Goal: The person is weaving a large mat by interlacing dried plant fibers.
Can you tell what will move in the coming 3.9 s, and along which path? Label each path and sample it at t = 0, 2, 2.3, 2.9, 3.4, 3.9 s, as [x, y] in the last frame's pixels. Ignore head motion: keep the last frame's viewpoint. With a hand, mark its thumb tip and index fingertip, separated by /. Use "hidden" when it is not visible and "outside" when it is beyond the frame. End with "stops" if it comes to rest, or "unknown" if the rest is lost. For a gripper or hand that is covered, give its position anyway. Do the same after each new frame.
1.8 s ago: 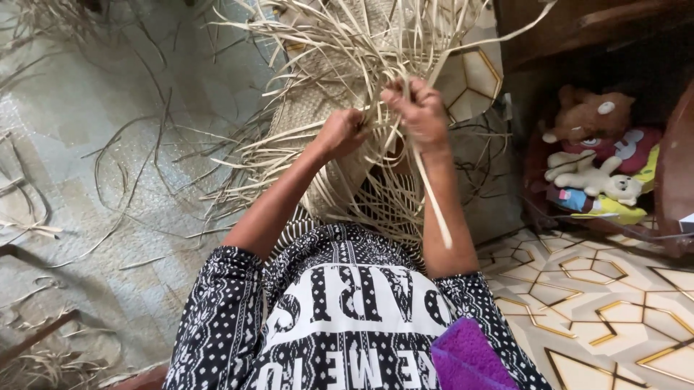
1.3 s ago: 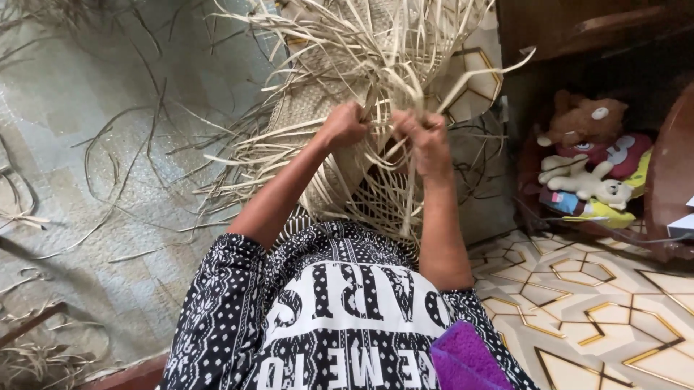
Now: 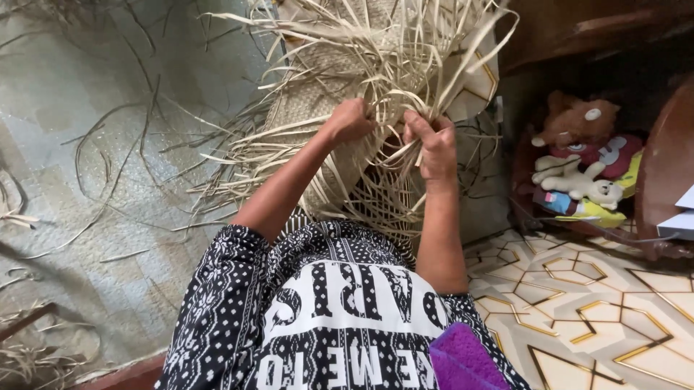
left hand: [374, 128]/[366, 129] [378, 132]/[375, 132] [380, 137]/[379, 132] [384, 130]/[375, 121] [375, 116]/[370, 115] [381, 131]/[381, 130]
right hand: [408, 110]/[408, 128] [382, 135]/[385, 139] [393, 119]/[395, 117] [386, 115]/[387, 115] [398, 121]/[402, 131] [395, 113]/[396, 111]

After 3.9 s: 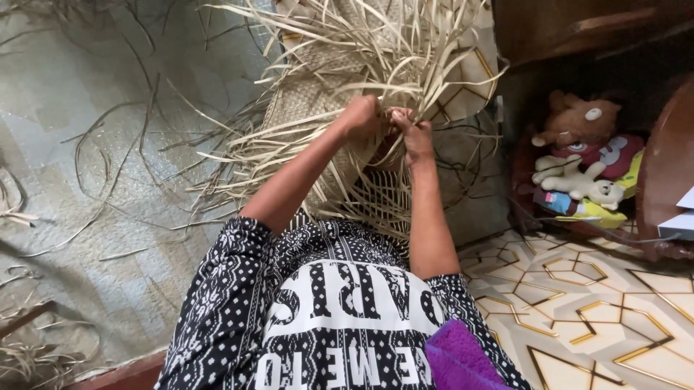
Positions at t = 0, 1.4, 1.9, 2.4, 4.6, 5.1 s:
woven straw mat with loose fiber ends: [352, 92] [353, 90] [357, 79] [331, 84] stops
left hand: [380, 128]/[380, 127] [384, 116]/[381, 115] [359, 54]/[370, 67] unknown
right hand: [394, 111]/[395, 109] [362, 181]/[385, 138] [396, 199]/[393, 202] [397, 239]/[412, 208] unknown

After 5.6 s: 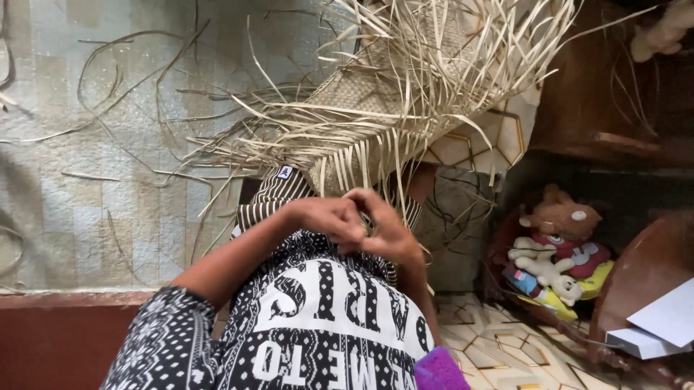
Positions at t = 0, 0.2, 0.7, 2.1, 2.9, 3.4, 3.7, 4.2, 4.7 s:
left hand: [360, 224]/[337, 236] [379, 236]/[348, 240] [385, 236]/[350, 238] [383, 239]/[351, 237] [385, 243]/[353, 239] [390, 245]/[354, 241] [390, 245]/[354, 241] [384, 244]/[351, 240] [384, 246]/[349, 242]
right hand: [341, 241]/[346, 196] [340, 237]/[358, 198] [349, 235]/[369, 216] [354, 234]/[367, 216] [356, 235]/[368, 219] [355, 234]/[366, 217] [357, 229]/[366, 218] [354, 235]/[366, 218] [354, 236]/[366, 220]

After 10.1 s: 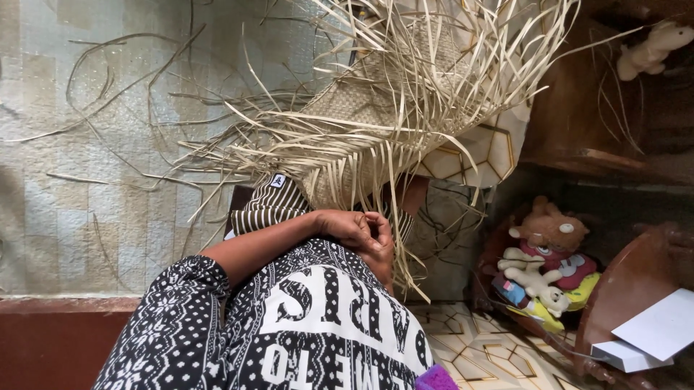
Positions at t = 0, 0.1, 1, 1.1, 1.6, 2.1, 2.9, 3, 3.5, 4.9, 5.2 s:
woven straw mat with loose fiber ends: [385, 105] [385, 105] [385, 105] [385, 105] [385, 105] [385, 105] [385, 105] [385, 105] [385, 105] [409, 107] [409, 108]
left hand: [384, 251]/[349, 247] [382, 251]/[350, 247] [383, 251]/[351, 247] [390, 252]/[354, 249] [384, 250]/[350, 247] [383, 251]/[350, 247] [399, 174]/[408, 161] [399, 175]/[413, 153] [385, 212]/[386, 213] [430, 51]/[440, 37] [412, 36]/[424, 40]
right hand: [344, 246]/[363, 214] [344, 245]/[363, 214] [347, 240]/[365, 214] [349, 240]/[365, 214] [349, 241]/[364, 213] [347, 239]/[365, 214] [420, 191]/[435, 169] [412, 189]/[425, 168] [429, 190]/[422, 199] [404, 176]/[401, 178] [415, 181]/[406, 180]

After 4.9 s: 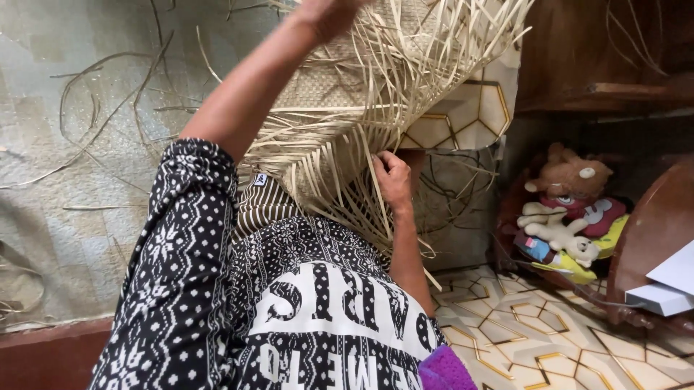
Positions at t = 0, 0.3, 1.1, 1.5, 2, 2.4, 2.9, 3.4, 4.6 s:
woven straw mat with loose fiber ends: [358, 87] [359, 87] [367, 90] [377, 90] [372, 90] [367, 90] [366, 89] [365, 87] [369, 100]
left hand: [372, 18]/outside [348, 5]/[361, 7] [387, 173]/[394, 174] [394, 143]/[400, 136] [387, 136]/[391, 128] [388, 134]/[391, 126] [384, 135]/[390, 128] [385, 137]/[392, 132] [269, 122]/[266, 127]
right hand: [374, 159]/[373, 162] [387, 161]/[379, 162] [391, 130]/[390, 119] [398, 128]/[398, 123] [394, 131]/[399, 130] [391, 132]/[395, 132] [388, 133]/[394, 133] [412, 134]/[412, 139] [400, 126]/[408, 124]

